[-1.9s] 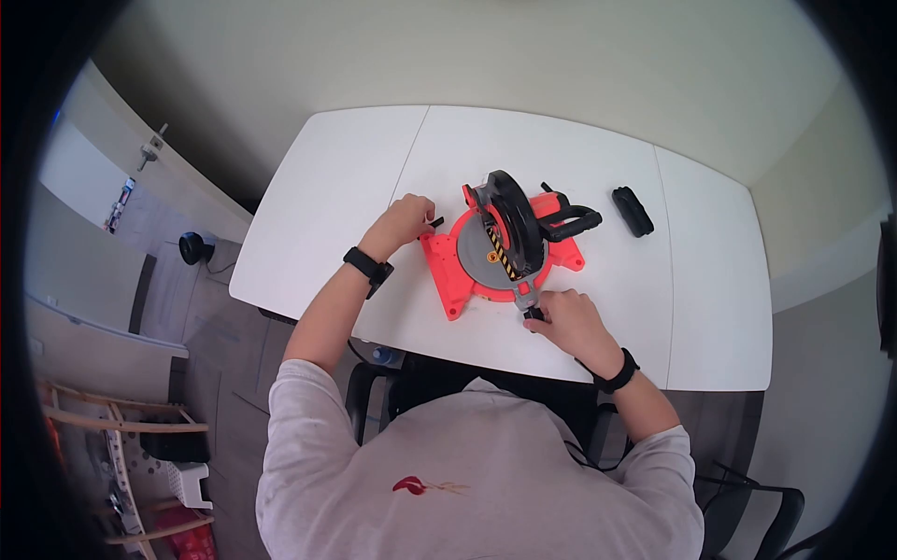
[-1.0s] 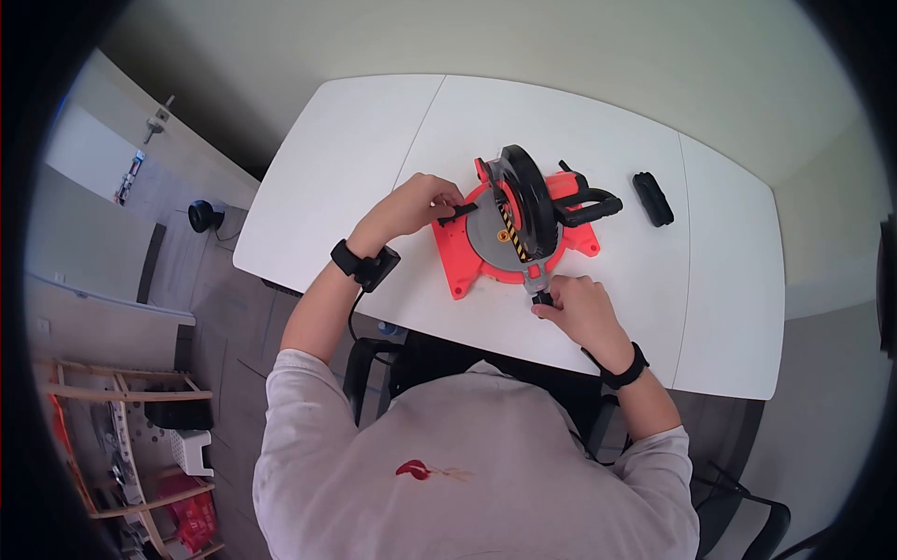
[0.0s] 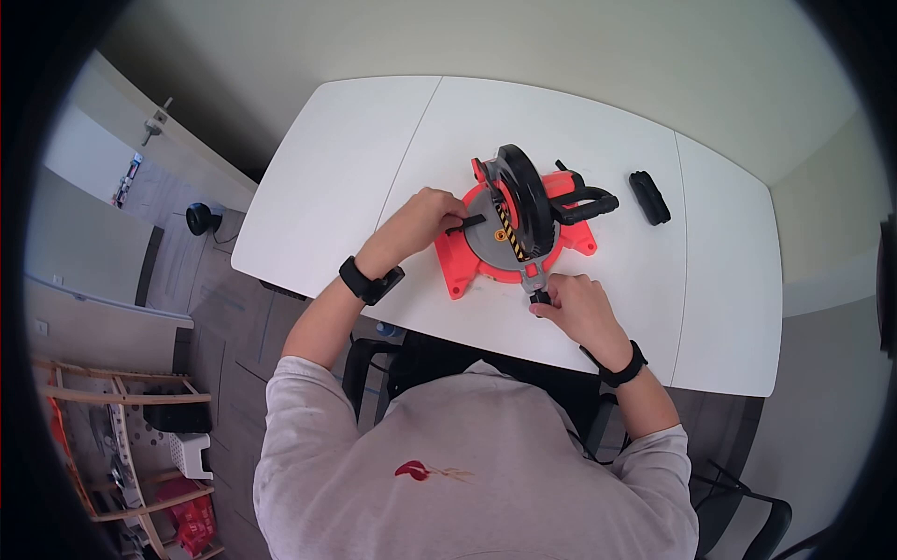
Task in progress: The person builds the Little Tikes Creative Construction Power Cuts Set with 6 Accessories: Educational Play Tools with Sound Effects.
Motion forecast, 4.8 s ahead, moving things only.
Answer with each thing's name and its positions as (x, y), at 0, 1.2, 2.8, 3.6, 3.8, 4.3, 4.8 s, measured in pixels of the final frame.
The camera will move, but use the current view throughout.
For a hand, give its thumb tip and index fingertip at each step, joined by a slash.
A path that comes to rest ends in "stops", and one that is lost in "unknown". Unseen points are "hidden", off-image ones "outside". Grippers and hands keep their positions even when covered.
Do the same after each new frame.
small black plastic fence piece: (465, 224) (467, 230) (463, 220) (471, 232) (472, 231) (479, 250) (483, 240)
left hand: (456, 222)/(465, 216) (454, 222)/(460, 217) (445, 222)/(451, 217) (452, 229)/(456, 223) (451, 233)/(454, 224) (459, 247)/(468, 239) (473, 242)/(467, 234)

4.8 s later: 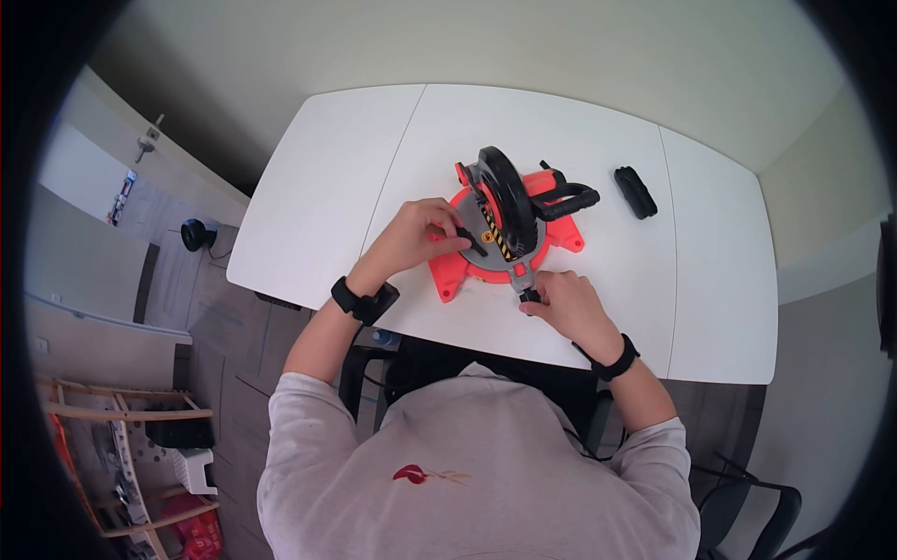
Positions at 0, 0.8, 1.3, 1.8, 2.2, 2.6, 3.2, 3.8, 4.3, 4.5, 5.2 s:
small black plastic fence piece: (471, 242) (433, 215) (430, 229) (434, 224) (432, 218) (432, 218) (429, 218) (437, 234) (444, 235) (446, 234) (520, 278)
left hand: (461, 245)/(455, 237) (434, 203)/(439, 194) (441, 218)/(448, 211) (436, 219)/(445, 214) (433, 212)/(439, 209) (432, 214)/(438, 210) (433, 212)/(436, 207) (439, 230)/(446, 224) (441, 234)/(447, 228) (441, 235)/(447, 228) (511, 268)/(525, 255)
right hand: (524, 309)/(546, 300) (525, 310)/(544, 297) (525, 311)/(543, 295) (526, 311)/(542, 293) (523, 309)/(546, 300) (524, 308)/(546, 300) (525, 311)/(542, 294) (524, 309)/(543, 296) (523, 308)/(546, 300) (523, 309)/(544, 299) (514, 304)/(521, 292)

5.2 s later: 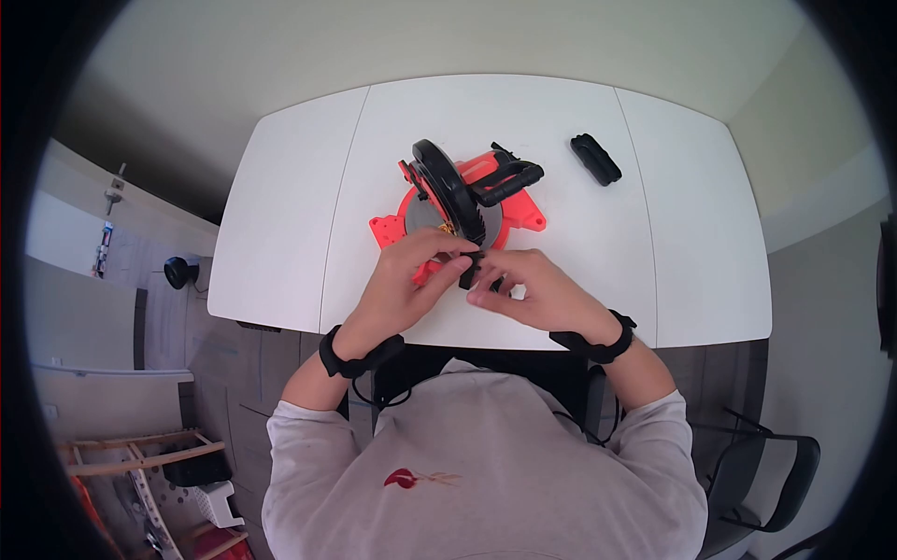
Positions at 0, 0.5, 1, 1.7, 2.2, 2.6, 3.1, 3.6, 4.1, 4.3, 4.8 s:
small black plastic fence piece: (471, 270) (487, 258) (523, 228) (536, 164) hidden hidden hidden hidden hidden hidden hidden
left hand: (459, 261)/(471, 246) (468, 257)/(473, 241) (410, 241)/(410, 226) (418, 270)/(411, 219) stops
right hand: (468, 299)/(476, 284) (498, 258)/(489, 253) (530, 236)/(527, 224) (519, 182)/(509, 168) (502, 175)/(498, 165) (495, 176)/(498, 172) (500, 182)/(498, 177) (496, 184)/(490, 174) (513, 181)/(504, 172) (516, 178)/(510, 172) (514, 180)/(512, 173)

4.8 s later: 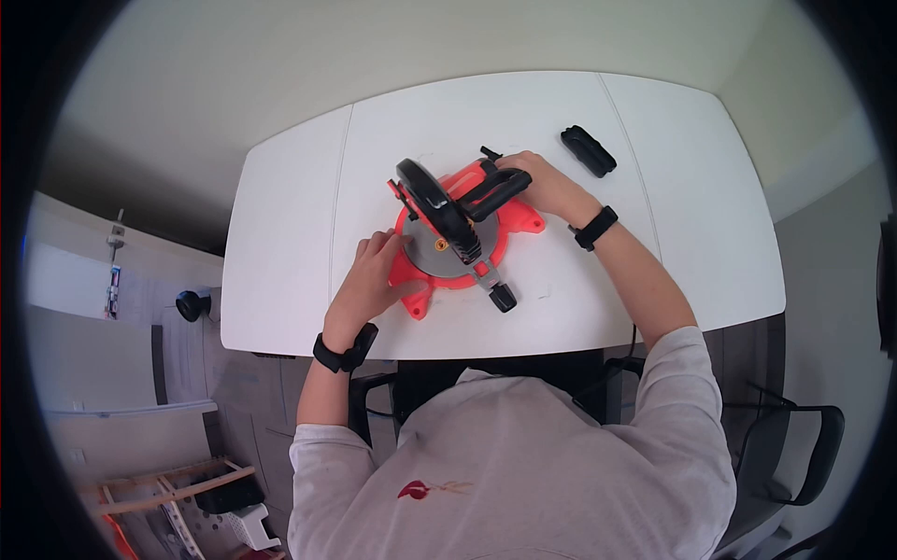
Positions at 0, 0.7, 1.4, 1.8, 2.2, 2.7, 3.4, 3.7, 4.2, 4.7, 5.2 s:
small black plastic fence piece: (492, 154) (492, 154) (492, 154) (492, 154) (492, 154) (492, 154) (492, 154) (492, 154) (492, 154) (511, 156) (513, 286)
left hand: (421, 286)/(408, 236) (421, 288)/(408, 239) (420, 287)/(413, 241) (421, 286)/(412, 239) (421, 288)/(412, 242) (419, 288)/(411, 242) (387, 282)/(366, 237) (417, 295)/(383, 236) (425, 304)/(386, 235) (419, 301)/(383, 239) (456, 337)/(457, 305)
right hand: (505, 184)/(502, 178) (505, 185)/(499, 176) (488, 191)/(490, 176) (500, 170)/(489, 162) (488, 168)/(485, 166) (490, 171)/(487, 168) (502, 279)/(491, 249) (479, 295)/(468, 258) (516, 177)/(515, 169) (514, 166)/(516, 161) (523, 292)/(523, 284)

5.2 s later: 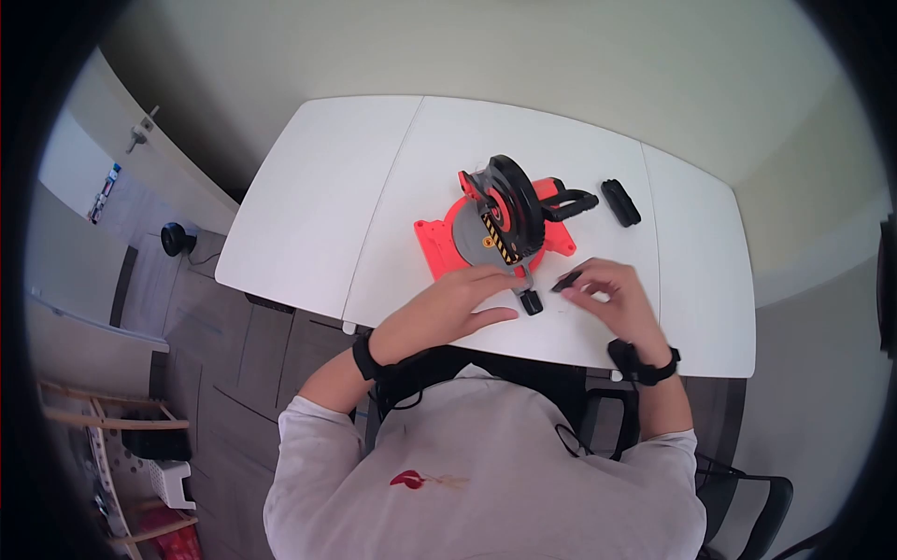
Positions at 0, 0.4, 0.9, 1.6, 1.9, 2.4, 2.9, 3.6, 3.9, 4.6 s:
small black plastic fence piece: (566, 281) (497, 291) (449, 218) stops
left hand: (511, 312)/(518, 285) (479, 297)/(481, 285) (432, 225)/(437, 217) (435, 225)/(437, 222) (438, 225)/(439, 222) (439, 226)/(438, 222) (444, 240)/(439, 222) (461, 279)/(456, 235) stops
right hand: (568, 291)/(570, 285) (521, 310)/(515, 290) (588, 268)/(587, 252) (589, 277)/(587, 262) (602, 252)/(608, 238) (594, 223)/(604, 205) (558, 253)/(559, 237) (530, 297)/(536, 297) (532, 299)/(536, 295) (606, 222)/(620, 202)

